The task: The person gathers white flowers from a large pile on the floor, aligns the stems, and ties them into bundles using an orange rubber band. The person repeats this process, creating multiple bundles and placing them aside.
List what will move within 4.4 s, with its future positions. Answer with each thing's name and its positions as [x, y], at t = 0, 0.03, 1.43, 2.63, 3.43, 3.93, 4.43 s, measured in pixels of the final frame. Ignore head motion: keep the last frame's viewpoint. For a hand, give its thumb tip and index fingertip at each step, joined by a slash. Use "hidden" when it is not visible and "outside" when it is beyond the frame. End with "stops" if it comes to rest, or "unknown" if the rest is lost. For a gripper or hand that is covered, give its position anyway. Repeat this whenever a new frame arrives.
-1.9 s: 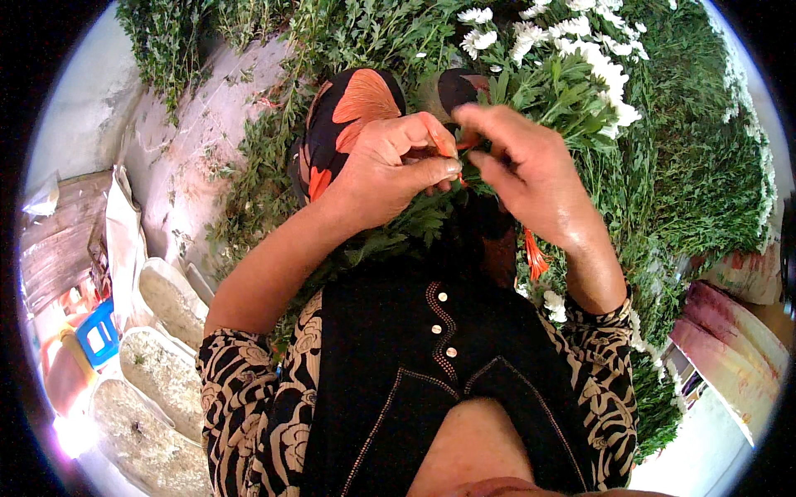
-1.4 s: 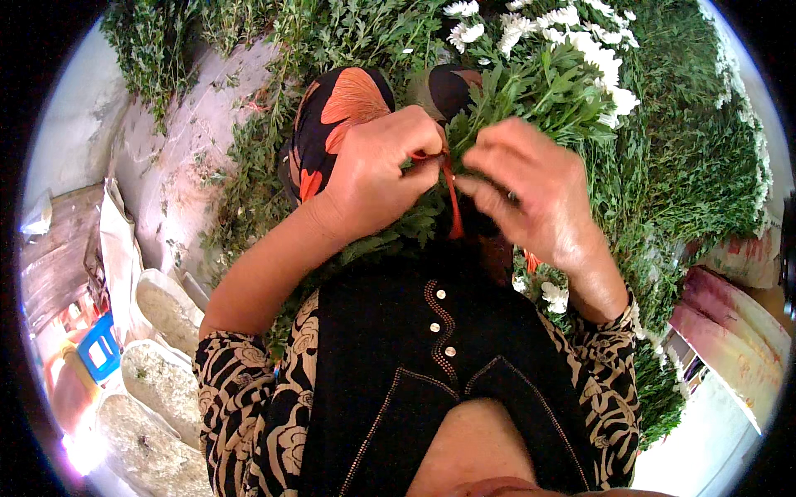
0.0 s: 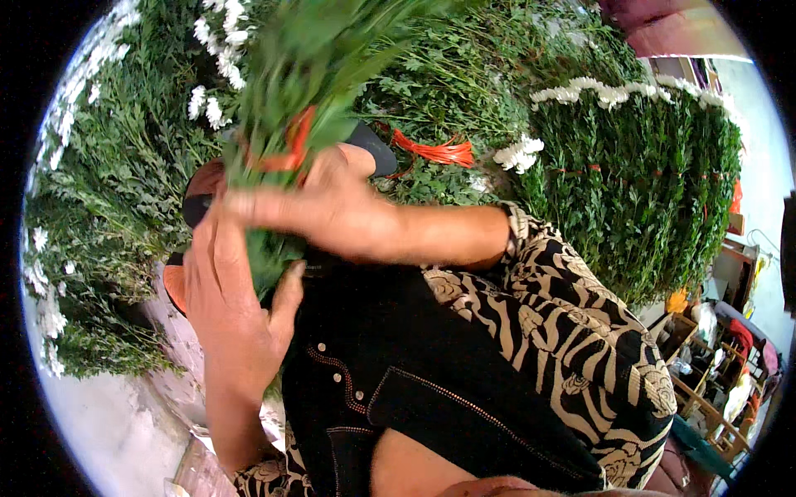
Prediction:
bunch of white chrysanthemums: [305, 93] [358, 55] [535, 186] [682, 167] [699, 156] hidden hidden
orange tie strip: [286, 152] [380, 56] hidden [682, 183] hidden hidden hidden
left hand: [288, 269]/[234, 193] [302, 258]/[253, 163] [162, 235]/[162, 228] [174, 213]/[167, 213] [165, 205]/[161, 205] [276, 180]/[277, 171] [276, 126]/[287, 126]
right hand: [262, 205]/[256, 162] [282, 160]/[278, 124] [529, 224]/[562, 198] [661, 197]/[696, 180] [517, 146]/[521, 138] [370, 111]/[363, 98] [344, 65]/[343, 52]

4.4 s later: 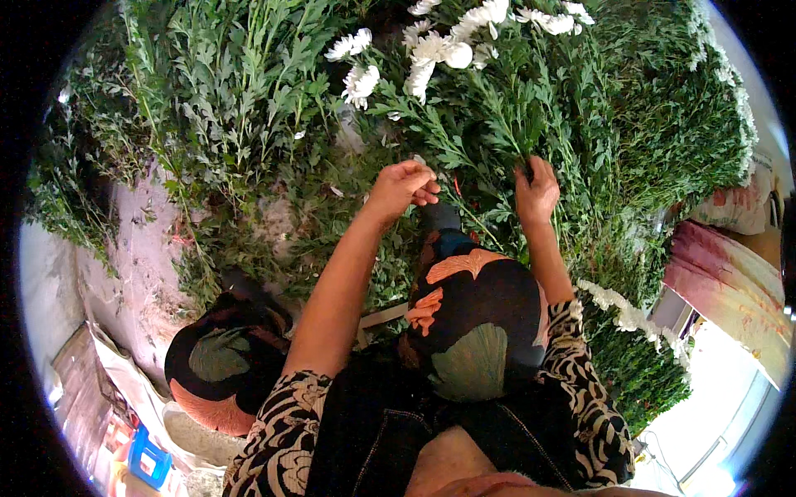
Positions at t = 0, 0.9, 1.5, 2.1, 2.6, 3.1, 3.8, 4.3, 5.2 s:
bunch of white chrysanthemums: [410, 143] [381, 175] [411, 175] [394, 160] [388, 163] [390, 158] [395, 162] [417, 154] [394, 160]
left hand: [429, 171]/[434, 177] [408, 169]/[421, 177] [450, 193]/[455, 210] [409, 150]/[431, 149] [405, 159]/[426, 159] [403, 155]/[424, 159] [408, 153]/[429, 149] [428, 159]/[450, 158] [405, 166]/[424, 166]
right hand: [517, 170]/[529, 161] [548, 214]/[564, 202] [461, 248]/[450, 235] [482, 225]/[483, 215] [463, 232]/[459, 217] [542, 174]/[552, 152] [566, 165]/[573, 163] [465, 211]/[465, 191] [525, 148]/[530, 136]

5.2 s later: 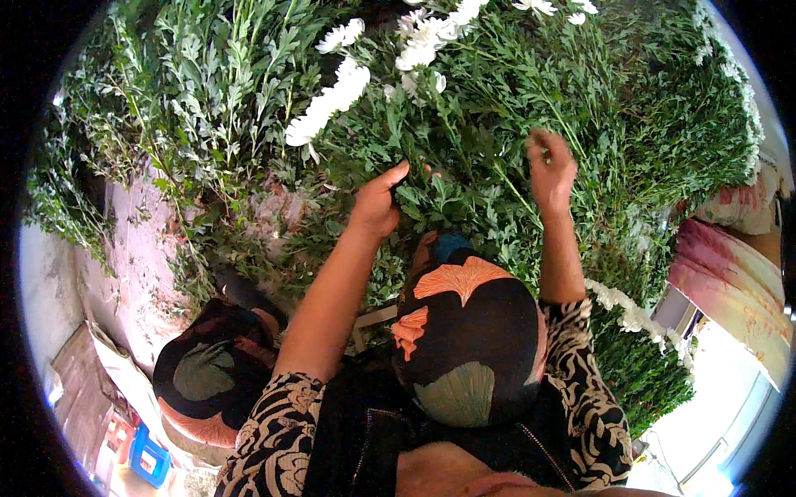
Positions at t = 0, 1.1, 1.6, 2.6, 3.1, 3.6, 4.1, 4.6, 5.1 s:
bunch of white chrysanthemums: [392, 155] [387, 152] [396, 150] [391, 154] [387, 153] [396, 151] [380, 159] [393, 156] [378, 168]
left hand: [403, 162]/[424, 161] [401, 157]/[422, 159] [408, 155]/[431, 155] [407, 157]/[425, 149] [366, 141]/[414, 143] [408, 150]/[429, 147] [393, 153]/[412, 149] [387, 147]/[422, 145] [389, 166]/[408, 169]
right hand: [530, 144]/[536, 132] [534, 136]/[530, 131] [545, 105]/[553, 98] [449, 196]/[442, 173] [504, 159]/[503, 139] [453, 220]/[438, 200] [474, 168]/[476, 155] [456, 205]/[446, 183] [441, 164]/[443, 153]

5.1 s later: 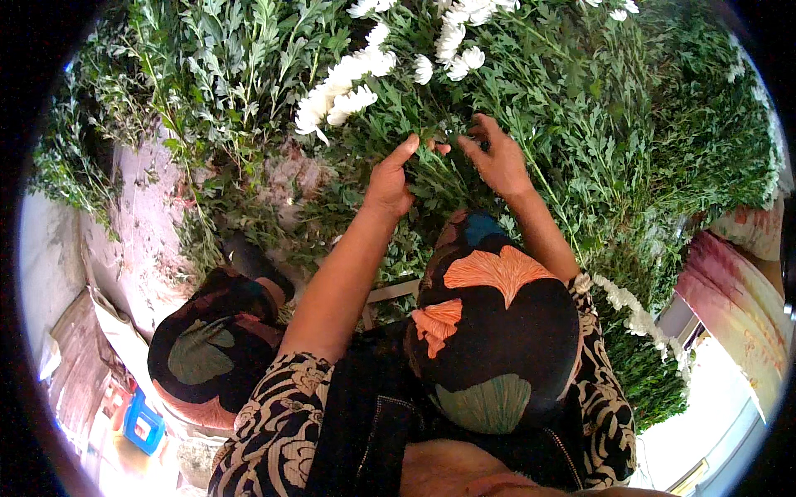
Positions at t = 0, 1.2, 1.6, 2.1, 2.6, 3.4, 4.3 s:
bunch of white chrysanthemums: [400, 139] [433, 125] [418, 123] [404, 131] [394, 135] [389, 145] [426, 132]
left hand: [412, 139]/[431, 143] [435, 127]/[460, 121] [434, 129]/[457, 118] [427, 131]/[441, 121] [410, 130]/[425, 138] [399, 129]/[415, 133] [425, 125]/[451, 127]

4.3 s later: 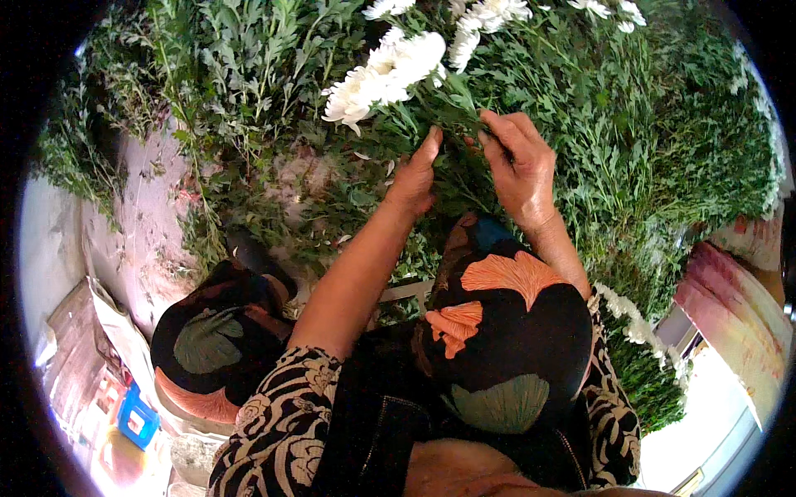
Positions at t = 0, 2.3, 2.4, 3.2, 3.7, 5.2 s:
bunch of white chrysanthemums: [438, 134] [773, 190] hidden [477, 356] [467, 331] [556, 384]
right hand: [490, 136]/[485, 115] [662, 225]/[682, 211] [674, 239]/[692, 226] [576, 320]/[583, 307] [560, 327]/[564, 320] [504, 360]/[508, 351]

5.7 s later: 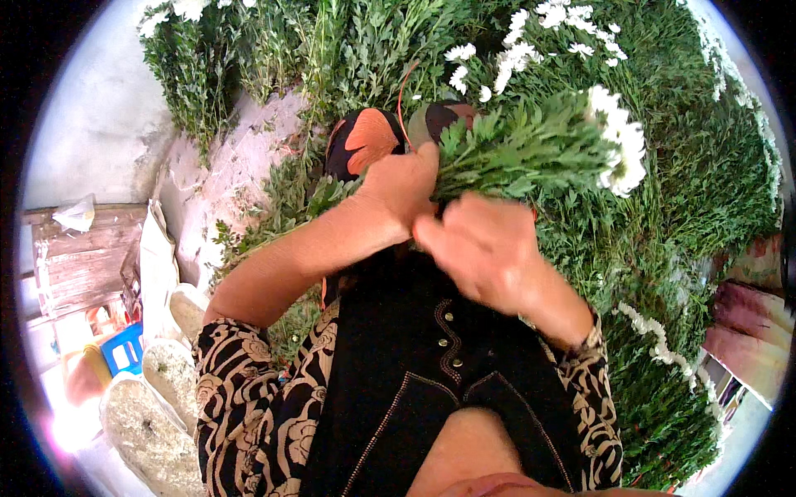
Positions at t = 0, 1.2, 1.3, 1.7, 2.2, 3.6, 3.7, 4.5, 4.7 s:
bunch of white chrysanthemums: [460, 168] [426, 190] [425, 191] [425, 184] [421, 182] [442, 171] [443, 173] [440, 183] [441, 185]
orange tie strip: [404, 112] [417, 167] [415, 159] [405, 170] [423, 175] [429, 175] [428, 176] [422, 176] [415, 179]
left hand: [429, 198]/[417, 168] [422, 161]/[423, 163] [420, 165]/[418, 166] [420, 165]/[408, 165] [419, 170]/[411, 164] [418, 161]/[407, 162] [418, 170]/[406, 166] [402, 200]/[401, 194] [392, 230]/[397, 221]
right hand: [439, 242]/[427, 227] [416, 128]/[410, 119] [433, 133]/[422, 117] [432, 190]/[440, 185] [445, 168]/[432, 152] [456, 197]/[461, 194] [449, 206]/[451, 200] [438, 157]/[434, 148] [430, 155]/[437, 151]

